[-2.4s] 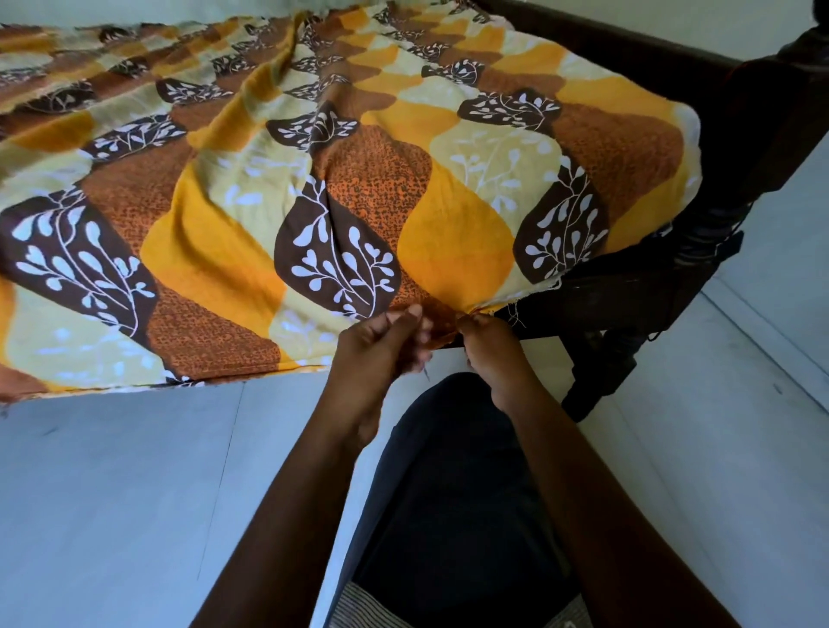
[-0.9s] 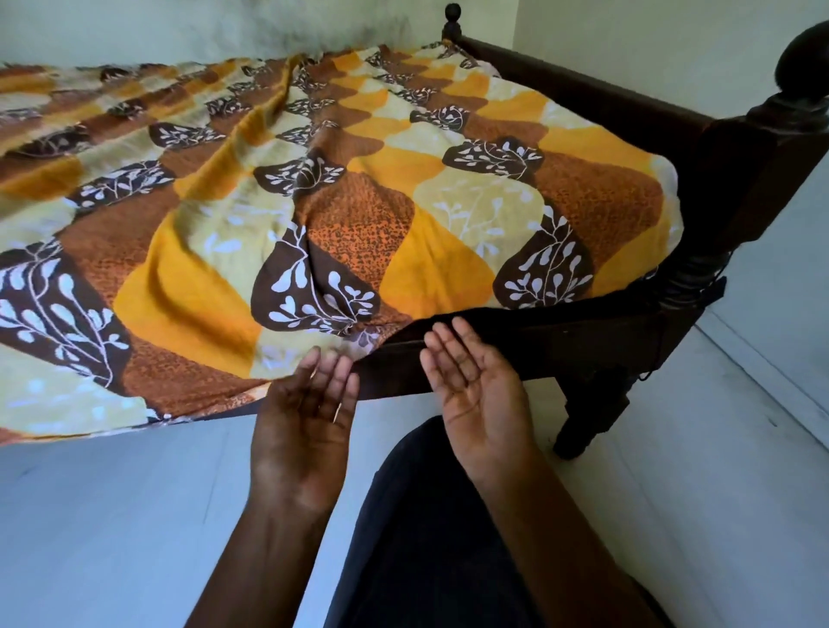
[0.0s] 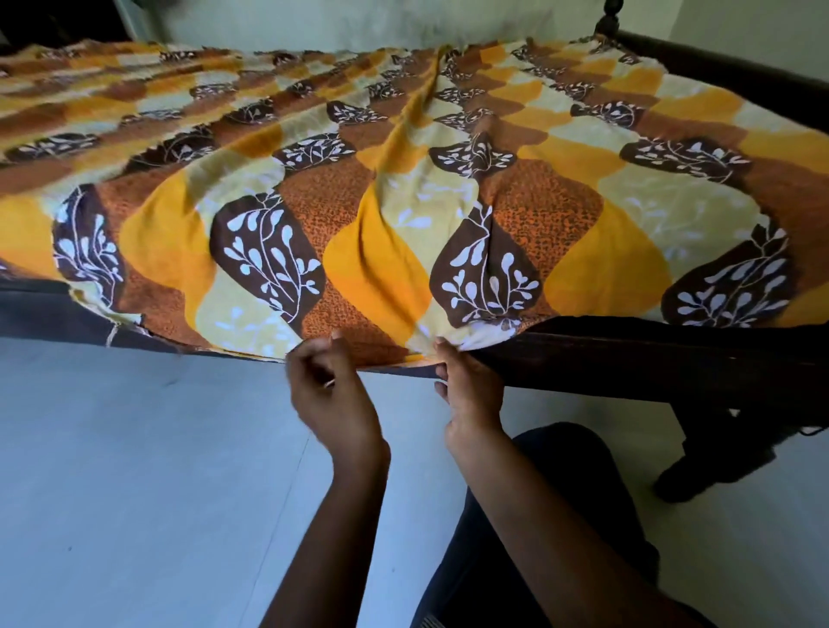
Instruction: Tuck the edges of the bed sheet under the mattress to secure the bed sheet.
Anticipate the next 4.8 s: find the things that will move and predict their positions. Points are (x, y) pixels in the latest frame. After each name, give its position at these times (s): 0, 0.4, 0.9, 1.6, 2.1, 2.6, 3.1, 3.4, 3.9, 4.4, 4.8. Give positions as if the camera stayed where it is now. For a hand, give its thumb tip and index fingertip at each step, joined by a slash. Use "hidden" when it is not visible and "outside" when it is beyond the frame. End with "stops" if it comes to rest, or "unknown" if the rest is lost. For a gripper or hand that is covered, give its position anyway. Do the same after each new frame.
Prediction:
orange and brown patterned bed sheet: (376, 168) (389, 172) (402, 161) (320, 169) (332, 144) (354, 64) (304, 60) (203, 86) (227, 151) (258, 169) (266, 167)
left hand: (338, 331)/(335, 335) (351, 298)/(401, 306) (343, 292)/(411, 281) (234, 305)/(257, 315) (294, 338)/(268, 314) (315, 203)/(305, 201) (324, 225)/(308, 202) (213, 326)/(195, 319) (176, 314)/(193, 316) (185, 329)/(161, 351) (115, 293)/(223, 292)
right hand: (432, 336)/(428, 364) (440, 339)/(440, 352) (487, 308)/(471, 286) (333, 342)/(326, 333) (340, 303)/(316, 297) (360, 248)/(333, 240) (346, 265)/(329, 220) (321, 234)/(310, 220) (222, 313)/(247, 320) (261, 319)/(279, 330) (286, 331)/(290, 333)

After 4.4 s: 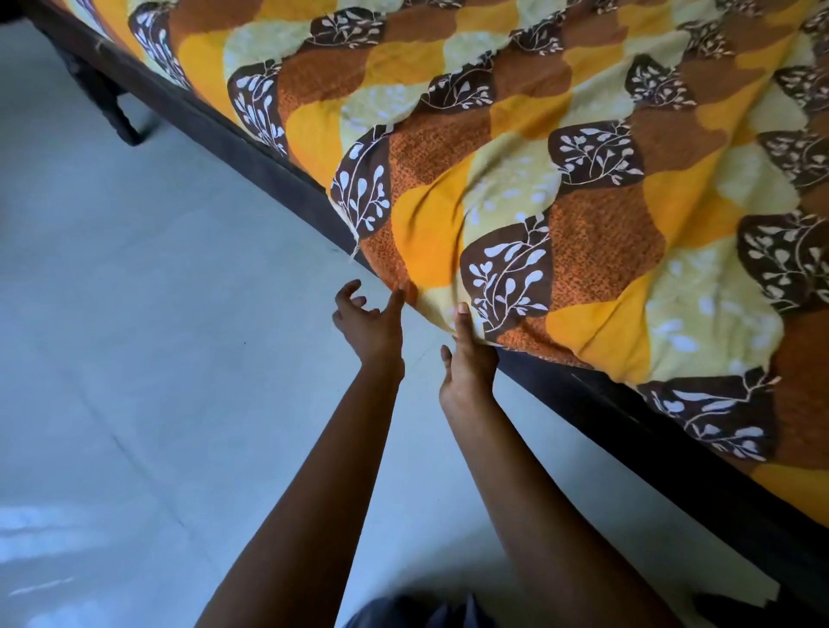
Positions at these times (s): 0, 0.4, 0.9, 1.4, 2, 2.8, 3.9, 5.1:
orange and brown patterned bed sheet: (531, 155) (533, 165) (528, 159) (522, 139) (501, 108) (496, 112) (525, 129) (574, 148)
left hand: (398, 282)/(371, 286) (367, 239)/(438, 261) (370, 240)/(455, 250) (384, 265)/(400, 264) (295, 238)/(382, 235) (312, 254)/(365, 248) (402, 244)/(482, 239) (579, 223)/(587, 187)
right hand: (459, 304)/(465, 312) (474, 326)/(478, 333) (520, 346)/(507, 317) (490, 331)/(482, 306) (476, 271)/(459, 253) (489, 273)/(465, 256) (531, 349)/(528, 321) (609, 280)/(618, 224)

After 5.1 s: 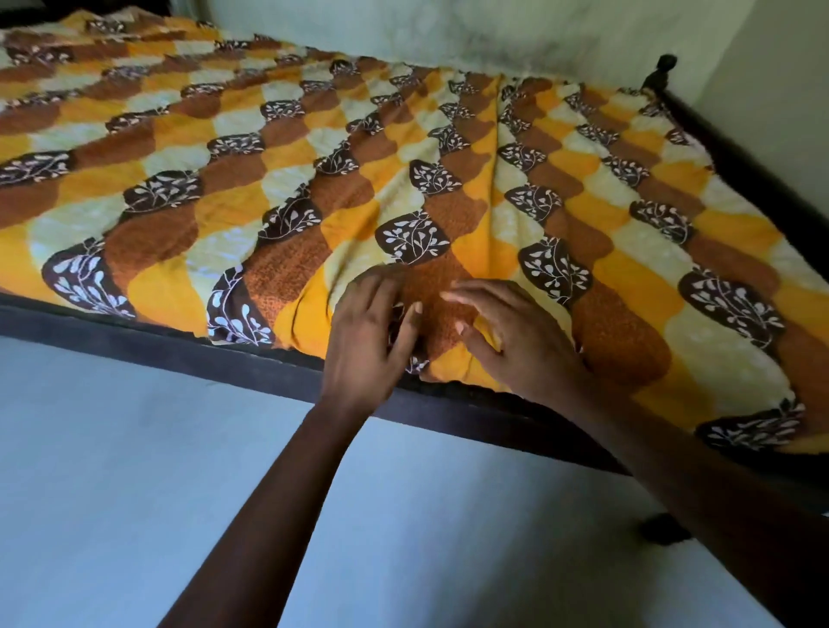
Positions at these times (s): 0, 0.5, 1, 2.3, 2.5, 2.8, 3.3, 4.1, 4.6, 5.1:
orange and brown patterned bed sheet: (389, 194) (389, 194) (389, 194) (389, 194) (389, 194) (389, 194) (389, 194) (585, 137) (588, 143) (637, 101)
left hand: (420, 299)/(415, 270) (429, 323)/(426, 282) (425, 334)/(420, 291) outside outside outside outside/(825, 283) outside outside/(821, 337) outside/(828, 289)
right hand: (457, 328)/(445, 287) (448, 361)/(441, 298) (443, 370)/(435, 312) outside outside outside outside/(812, 221) (820, 245)/(819, 246) (797, 264)/(788, 273) (802, 222)/(794, 237)

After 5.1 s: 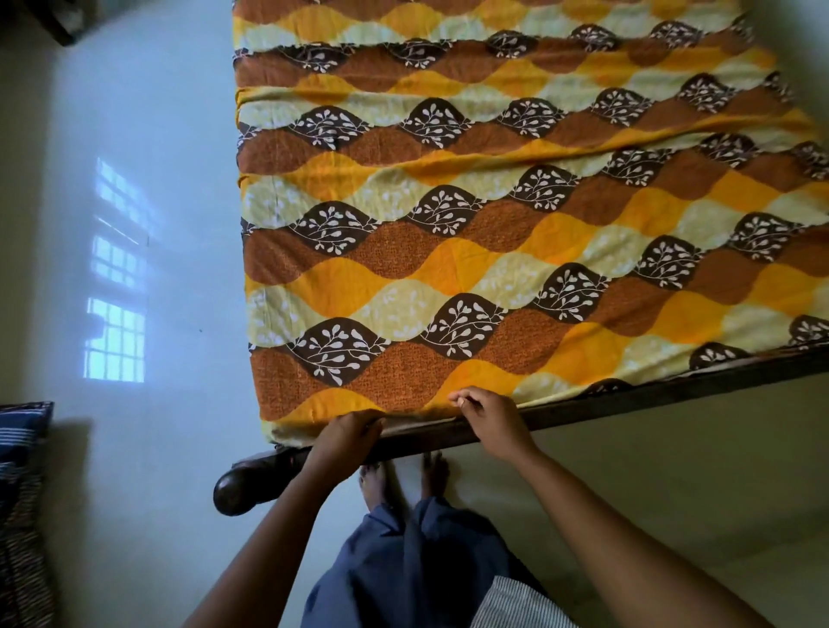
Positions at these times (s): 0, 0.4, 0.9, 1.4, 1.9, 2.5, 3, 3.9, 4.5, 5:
orange and brown patterned bed sheet: (505, 194) (553, 183) (615, 187) (632, 198) (606, 212) (643, 201) (713, 210) (732, 212) outside outside
left hand: (382, 419)/(386, 414) (515, 390)/(518, 383) (620, 372)/(609, 359) (617, 400)/(617, 402) (640, 387)/(599, 366) (715, 357)/(709, 353) outside/(814, 327) (827, 345)/(799, 347) outside outside
right hand: (461, 400)/(450, 400) (578, 373)/(563, 364) (695, 379)/(678, 357) (702, 374)/(693, 376) (680, 371)/(663, 375) (782, 344)/(766, 331) outside outside/(823, 342) outside outside

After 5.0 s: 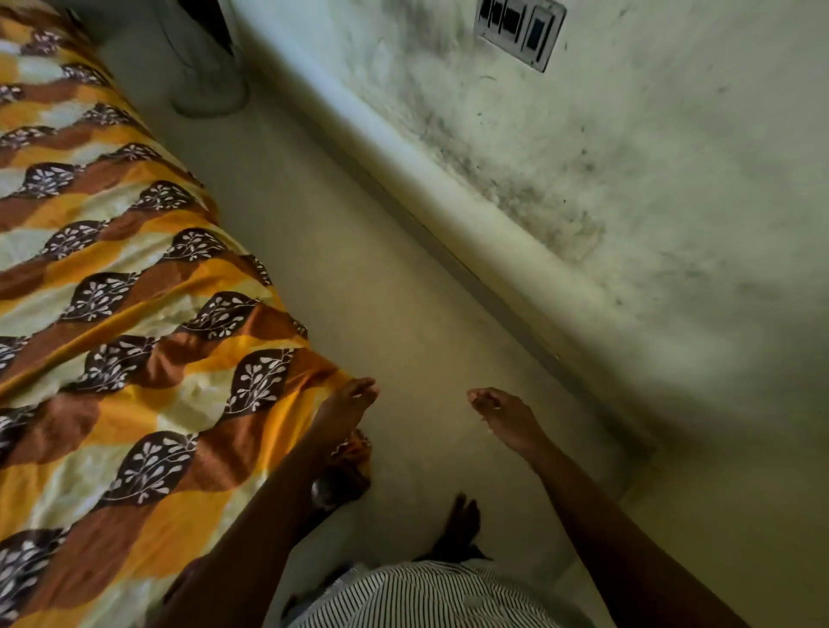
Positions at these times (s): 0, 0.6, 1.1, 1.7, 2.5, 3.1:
orange and brown patterned bed sheet: (129, 324) (129, 324) (129, 324) (225, 386) (229, 365) (221, 366)
left hand: (375, 387)/(375, 377) (358, 325)/(365, 322) (382, 422)/(370, 432) (368, 445)/(353, 458) (377, 459)/(371, 450) (393, 454)/(387, 446)
right hand: (470, 394)/(465, 396) (407, 275)/(400, 279) (354, 350)/(339, 352) (367, 451)/(351, 435) (386, 438)/(381, 452) (380, 452)/(373, 469)

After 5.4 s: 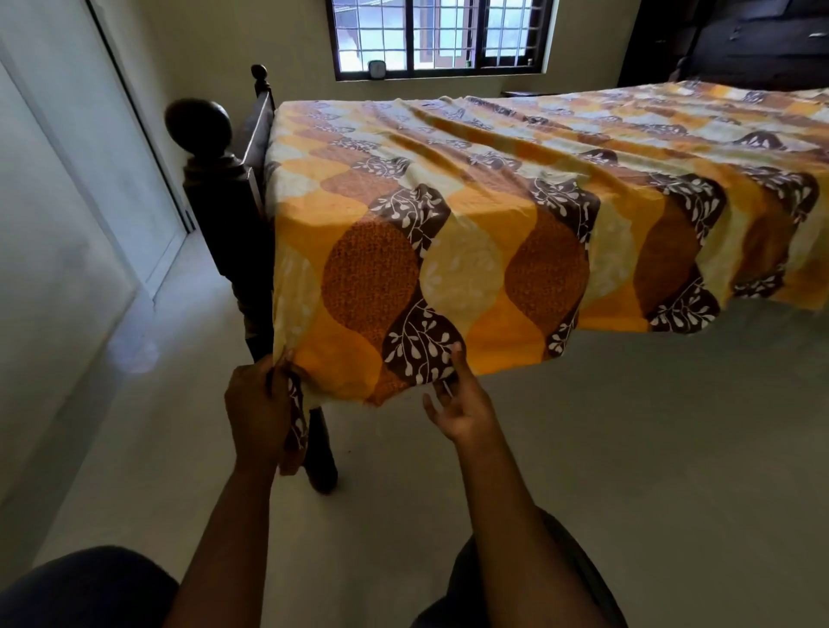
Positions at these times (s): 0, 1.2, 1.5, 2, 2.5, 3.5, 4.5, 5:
orange and brown patterned bed sheet: (557, 207) (508, 199) (492, 201) (495, 209) (510, 204) (513, 209) (529, 201) (533, 200)
left hand: (274, 365)/(283, 361) (267, 364)/(289, 348) (286, 347)/(283, 348) (286, 338)/(289, 342) (295, 334)/(295, 334) (306, 354)/(307, 354) (255, 357)/(328, 337) (282, 307)/(327, 300)
right hand: (454, 347)/(442, 357) (283, 323)/(259, 317) (268, 316)/(263, 302) (365, 298)/(355, 286) (408, 295)/(395, 298) (410, 296)/(397, 296) (423, 293)/(399, 295) (426, 291)/(399, 291)

